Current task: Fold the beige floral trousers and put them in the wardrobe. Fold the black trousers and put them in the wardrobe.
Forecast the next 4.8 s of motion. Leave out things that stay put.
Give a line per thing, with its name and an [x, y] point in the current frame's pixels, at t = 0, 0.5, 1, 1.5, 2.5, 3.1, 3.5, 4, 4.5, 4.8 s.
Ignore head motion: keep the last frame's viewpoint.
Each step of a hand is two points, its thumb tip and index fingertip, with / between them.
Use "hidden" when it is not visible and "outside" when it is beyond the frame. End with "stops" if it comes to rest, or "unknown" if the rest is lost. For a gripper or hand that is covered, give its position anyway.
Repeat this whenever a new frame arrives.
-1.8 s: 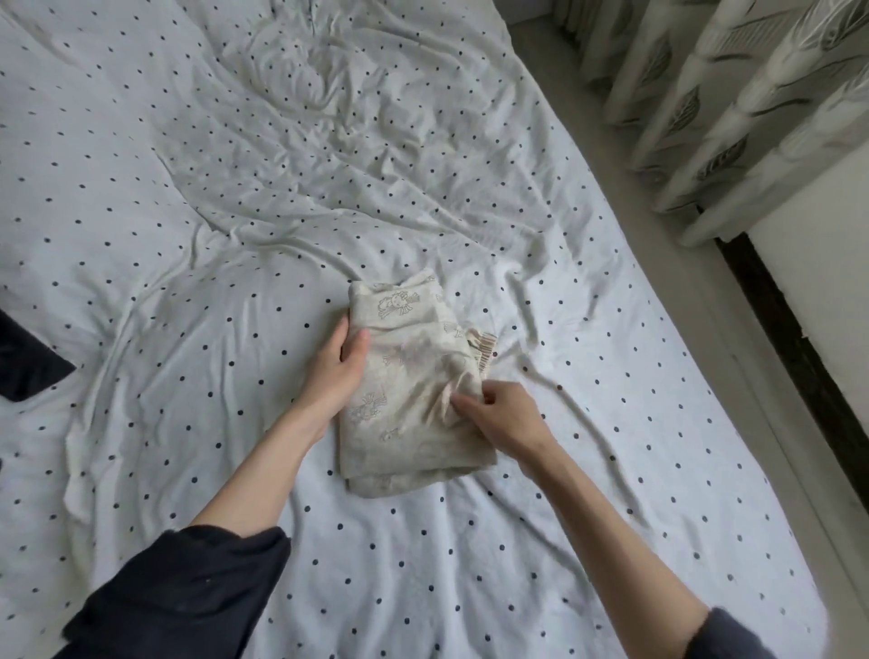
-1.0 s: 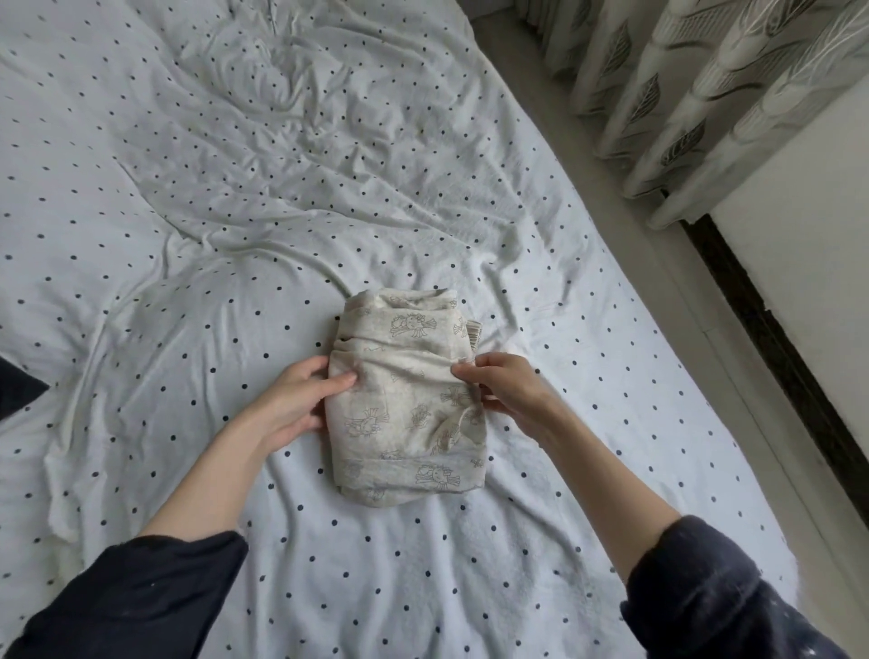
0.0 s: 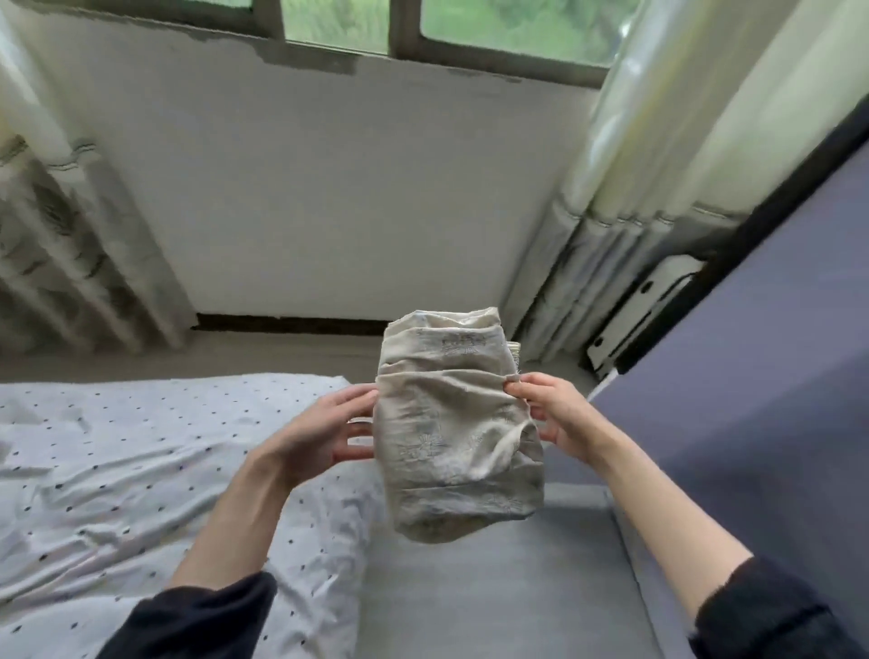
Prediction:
beige floral trousers: [455, 424] outside outside hidden hidden hidden hidden hidden hidden hidden
left hand: [383, 394]/[400, 394] outside outside unknown
right hand: [502, 392]/[500, 389] outside unknown

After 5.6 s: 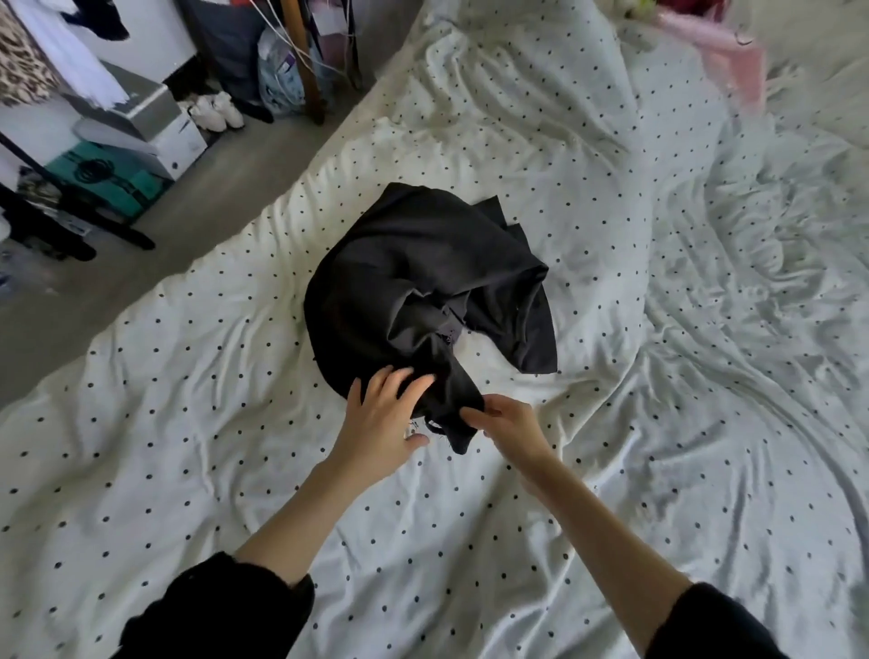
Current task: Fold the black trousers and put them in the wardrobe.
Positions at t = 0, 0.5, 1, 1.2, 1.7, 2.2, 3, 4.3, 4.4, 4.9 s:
black trousers: [424, 299] [438, 282] [550, 369] [620, 398] [677, 466] [614, 382] outside [839, 569] [832, 574] [798, 622]
left hand: [426, 425]/[428, 370] [410, 350]/[403, 351] [618, 370]/[578, 243] [747, 354]/[648, 261] outside outside/[866, 237] outside outside outside [708, 581]/[715, 579]
right hand: [465, 418]/[469, 423] [464, 400]/[470, 366] [682, 279]/[697, 311] outside outside [749, 516]/[754, 471] outside outside outside outside

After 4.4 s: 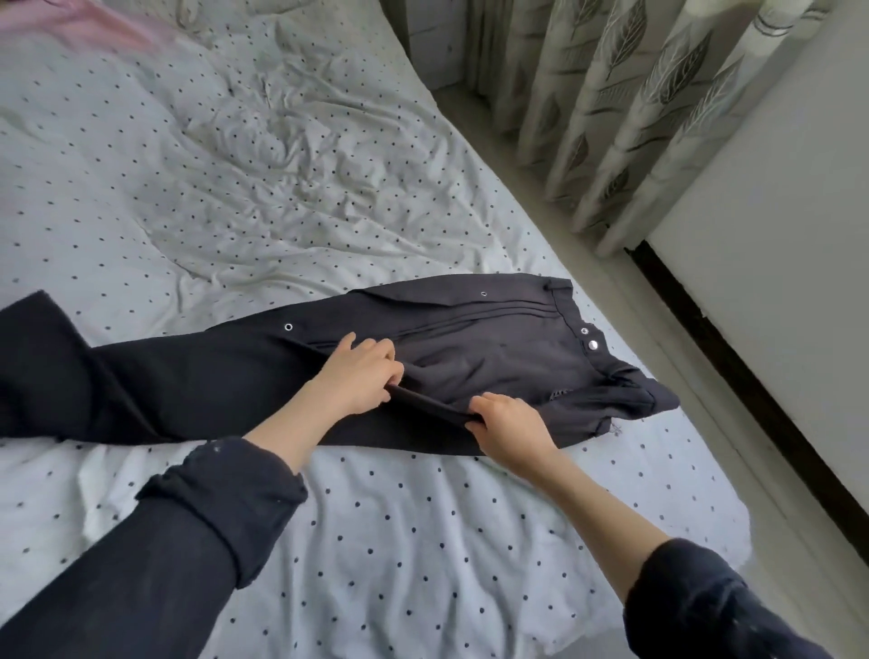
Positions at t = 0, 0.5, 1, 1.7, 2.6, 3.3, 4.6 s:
black trousers: [346, 374] [324, 439] [318, 458] [228, 496] [146, 507] [126, 490] [147, 495]
left hand: [388, 391]/[390, 380] [197, 488]/[205, 480] [79, 576]/[111, 545] outside outside outside outside
right hand: [470, 412]/[471, 410] [478, 512]/[477, 503] [266, 566]/[255, 537] [86, 637]/[102, 594] [31, 526]/[61, 531] [17, 385]/[36, 380] outside

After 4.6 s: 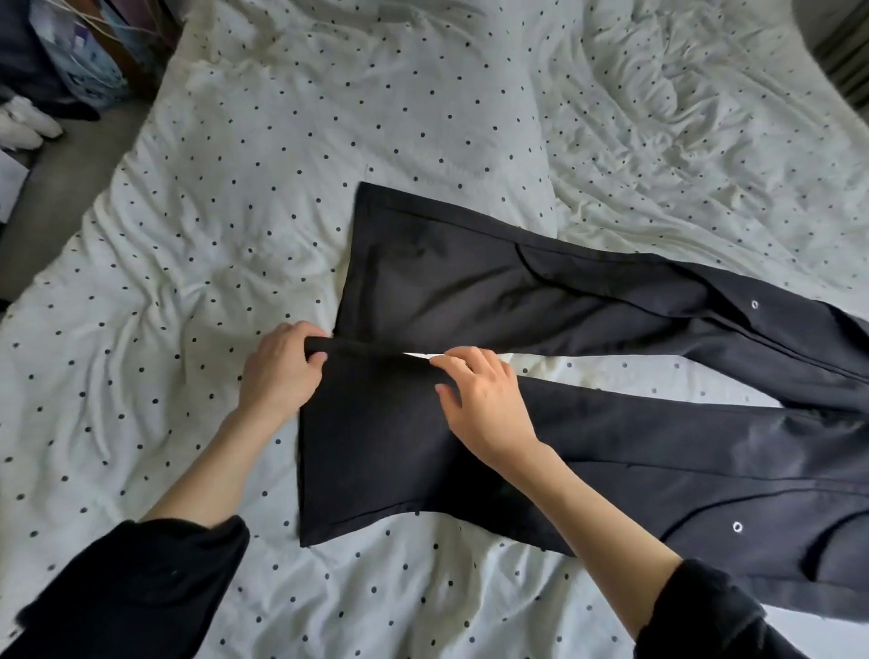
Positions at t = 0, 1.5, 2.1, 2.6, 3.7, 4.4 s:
black trousers: [652, 428] outside [764, 360] [764, 350] [718, 311] [614, 299]
left hand: [318, 350]/[320, 336] [862, 415]/[849, 408] [745, 283]/[729, 283] [680, 337]/[683, 288] [450, 182]/[441, 179] [358, 271]/[343, 285]
right hand: [444, 385]/[436, 362] outside outside [828, 374]/[824, 341] [619, 235]/[614, 237] [481, 350]/[470, 298]

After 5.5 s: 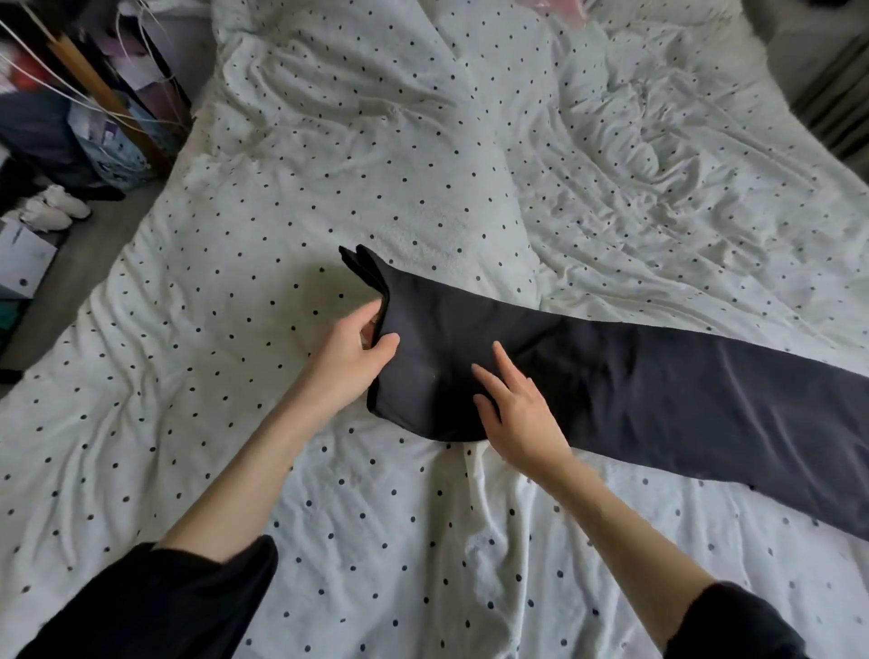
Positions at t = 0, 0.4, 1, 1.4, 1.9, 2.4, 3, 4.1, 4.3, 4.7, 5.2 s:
black trousers: [638, 394] [740, 415] [699, 414] [746, 511] [812, 628] outside [861, 540] outside outside outside outside
left hand: [394, 332]/[413, 309] [601, 398]/[600, 366] [477, 382]/[480, 371] [459, 496]/[462, 451] [484, 610]/[485, 528] [737, 590]/[686, 524] [602, 580]/[582, 544] [785, 535]/[741, 507] [804, 520]/[763, 488] outside/[814, 446] [830, 507]/[787, 475]
right hand: [477, 392]/[474, 358] [663, 391]/[652, 368] [556, 413]/[557, 371] [539, 523]/[542, 462] [550, 632]/[530, 576] [845, 613]/[788, 580] [708, 586]/[666, 539] outside/[847, 512] outside/[842, 509] outside/[823, 523] outside

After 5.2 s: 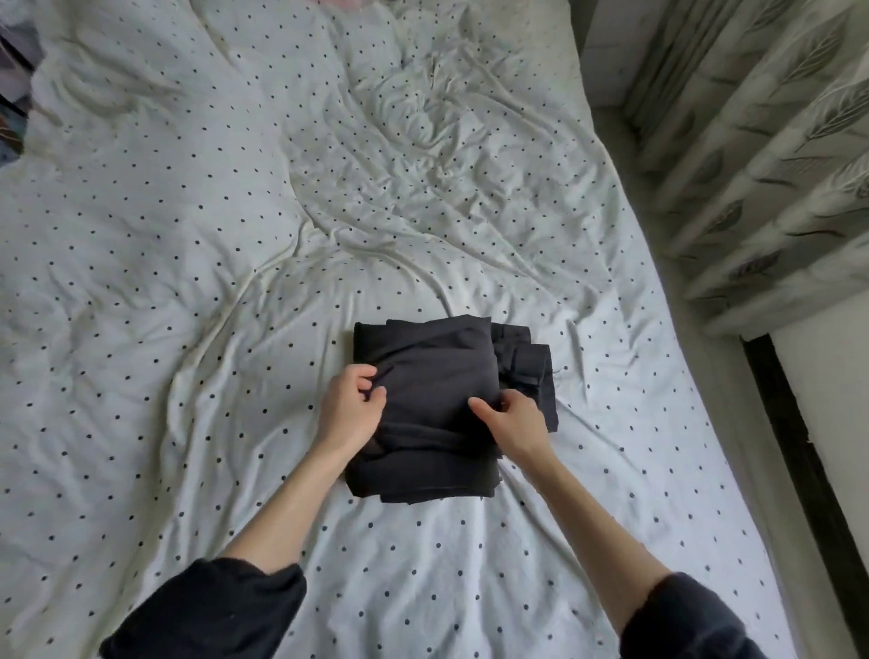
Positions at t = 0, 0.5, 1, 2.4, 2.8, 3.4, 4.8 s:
black trousers: [441, 408] [457, 404] [460, 401] hidden hidden hidden hidden
left hand: [381, 386]/[372, 369] [403, 391]/[387, 380] [405, 391]/[402, 387] unknown
right hand: [472, 397]/[482, 411] [517, 402]/[525, 410] [517, 404]/[528, 402] unknown

